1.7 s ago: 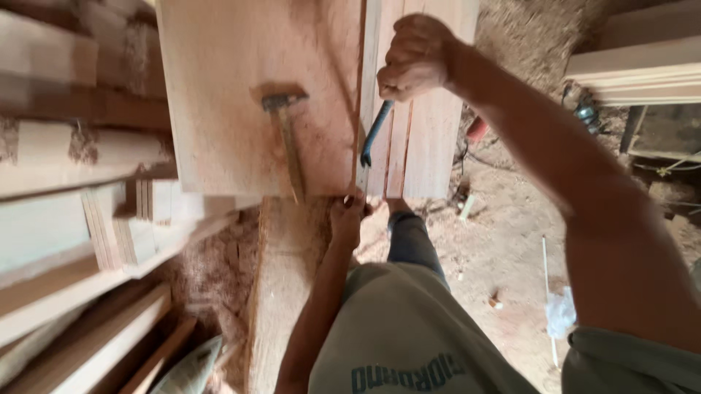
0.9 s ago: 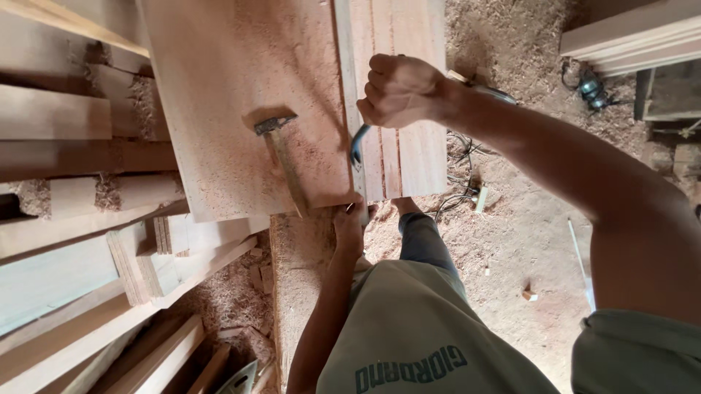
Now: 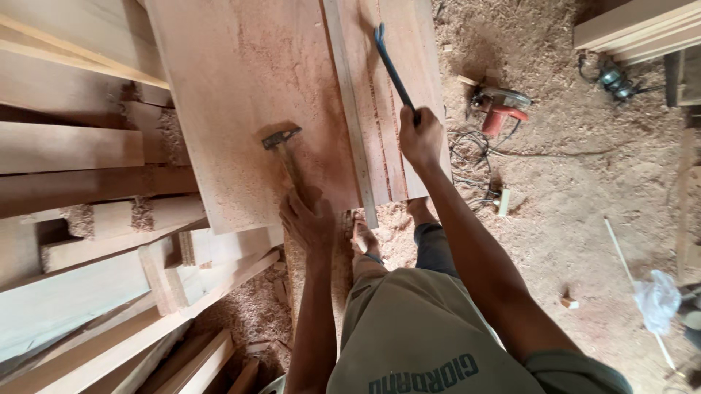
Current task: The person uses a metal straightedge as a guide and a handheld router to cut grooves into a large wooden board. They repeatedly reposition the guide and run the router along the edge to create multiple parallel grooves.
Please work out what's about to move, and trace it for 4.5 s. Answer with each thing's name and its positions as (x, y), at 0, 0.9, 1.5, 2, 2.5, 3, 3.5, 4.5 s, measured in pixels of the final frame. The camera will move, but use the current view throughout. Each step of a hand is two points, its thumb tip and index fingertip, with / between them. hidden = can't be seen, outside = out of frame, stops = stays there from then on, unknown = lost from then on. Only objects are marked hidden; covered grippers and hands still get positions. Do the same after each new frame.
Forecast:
wooden-handled hammer: (291, 170) (231, 165) (237, 172) stops
blue crowbar: (398, 82) (255, 100) stops
long straightedge guide strip: (346, 88) (323, 74) (350, 66) (312, 69) (261, 95) (282, 104) (295, 98) (295, 76)
left hand: (318, 199)/(292, 189) (242, 170)/(224, 169) (233, 179)/(221, 173) (235, 180)/(228, 173) (234, 172)/(229, 168) (287, 121)/(269, 107) (306, 101)/(278, 82) (309, 86)/(282, 67)
right hand: (404, 106)/(410, 124) (338, 145)/(352, 126) (362, 139)/(369, 117) (338, 140)/(333, 116) (285, 165)/(292, 140) (358, 201)/(360, 205) (341, 219)/(342, 224) (344, 210)/(343, 205)

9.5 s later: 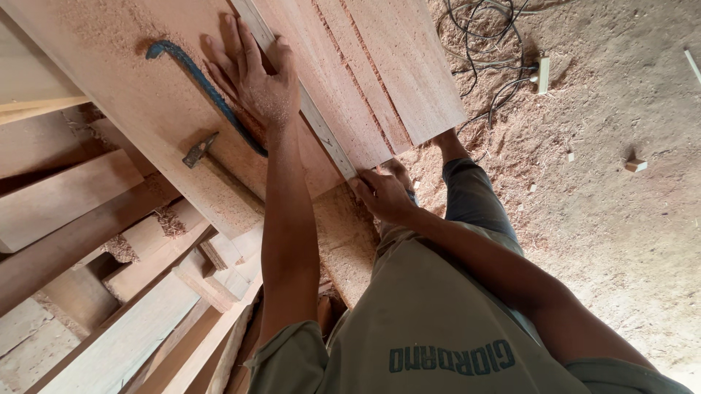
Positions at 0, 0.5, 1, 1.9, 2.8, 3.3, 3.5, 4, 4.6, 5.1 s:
wooden-handled hammer: (225, 175) (225, 175) (237, 174) (379, 170) (442, 182) (393, 148) (367, 114) (286, 26) outside outside
long straightedge guide strip: (266, 42) (274, 48) (272, 43) (283, 43) (273, 45) (276, 57) (280, 57) (284, 61) stops
left hand: (281, 42)/(241, 21) (286, 44)/(244, 21) (281, 42)/(241, 19) (295, 50)/(256, 24) (285, 43)/(249, 21) (295, 56)/(250, 32) stops
right hand: (354, 181)/(352, 183) (330, 208)/(337, 201) (336, 213)/(337, 202) (374, 182)/(374, 150) (443, 199)/(449, 179) (401, 171)/(406, 153) (374, 139)/(379, 122) (305, 52)/(305, 22) outside outside

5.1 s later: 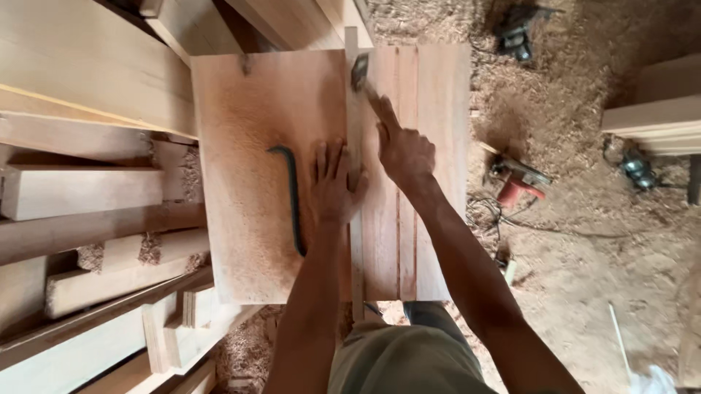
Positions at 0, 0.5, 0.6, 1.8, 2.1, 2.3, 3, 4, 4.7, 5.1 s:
wooden-handled hammer: (378, 104) (325, 137) (317, 147) hidden hidden (364, 225) stops
long straightedge guide strip: (355, 175) (413, 244) stops
handheld trim router with red band: (476, 176) (476, 176) (476, 176) (495, 132) (506, 161) (527, 190) (627, 329) (481, 381) (449, 358) (452, 350)
left hand: (364, 178)/(344, 153) (328, 173)/(322, 170) (318, 174)/(313, 179) unknown
right hand: (380, 127)/(387, 97) (322, 160)/(330, 154) (310, 166)/(318, 161) (484, 123)/(478, 128) (500, 179)/(487, 173) (516, 203)/(496, 199) (564, 304)/(627, 289) (443, 359)/(475, 339) (421, 343)/(448, 323) (418, 342)/(447, 316)

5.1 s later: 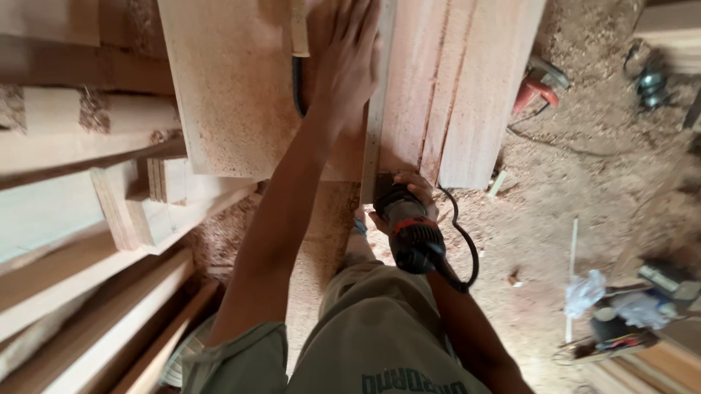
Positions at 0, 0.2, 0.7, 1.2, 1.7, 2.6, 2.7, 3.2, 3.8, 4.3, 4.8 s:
handheld trim router with red band: (409, 224) (412, 220) (414, 212) (411, 214) (414, 210) (417, 210) (417, 209) (416, 202) (416, 192) (414, 185) (410, 180)
left hand: (379, 40)/(377, 0) (389, 23)/outside (397, 19)/outside (397, 29)/outside (380, 209)/(369, 151) (382, 190)/(374, 147) (381, 188)/(376, 148) (382, 183)/(372, 148) (380, 183)/(372, 146) (377, 178)/(369, 150) (378, 172)/(365, 144)
right hand: (369, 217)/(408, 186) (371, 214)/(412, 182) (378, 204)/(420, 174) (374, 203)/(420, 179) (378, 207)/(413, 171) (380, 205)/(414, 171) (379, 204)/(416, 171) (380, 199)/(416, 163) (380, 189)/(417, 157) (379, 182)/(415, 149) (375, 182)/(411, 145)

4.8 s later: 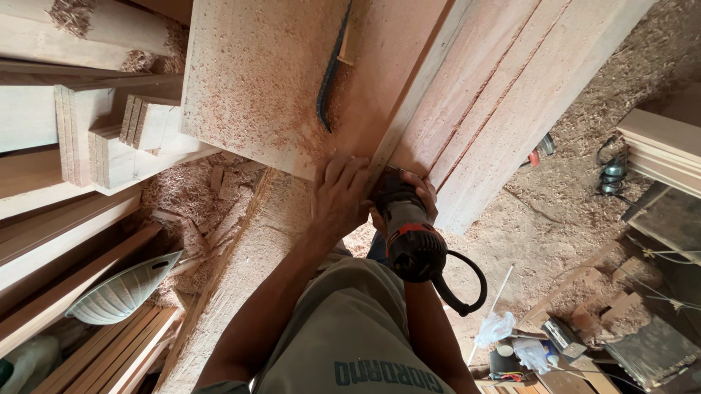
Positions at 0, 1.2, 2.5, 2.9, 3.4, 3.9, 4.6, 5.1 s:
handheld trim router with red band: (407, 223) (416, 209) (416, 190) (415, 188) (419, 179) (425, 177) (429, 167) (436, 162)
left hand: (370, 198)/(369, 167) (374, 186)/(377, 167) (375, 175)/(378, 131) (376, 147)/(380, 119) (374, 147)/(379, 120) (377, 156)/(377, 127) (390, 145)/(394, 110) (389, 152)/(406, 62)
right hand: (370, 211)/(422, 190) (374, 199)/(429, 176) (376, 176)/(437, 154) (374, 176)/(430, 154) (378, 165)/(426, 142) (383, 163)/(433, 138) (387, 152)/(446, 129) (392, 146)/(456, 124)

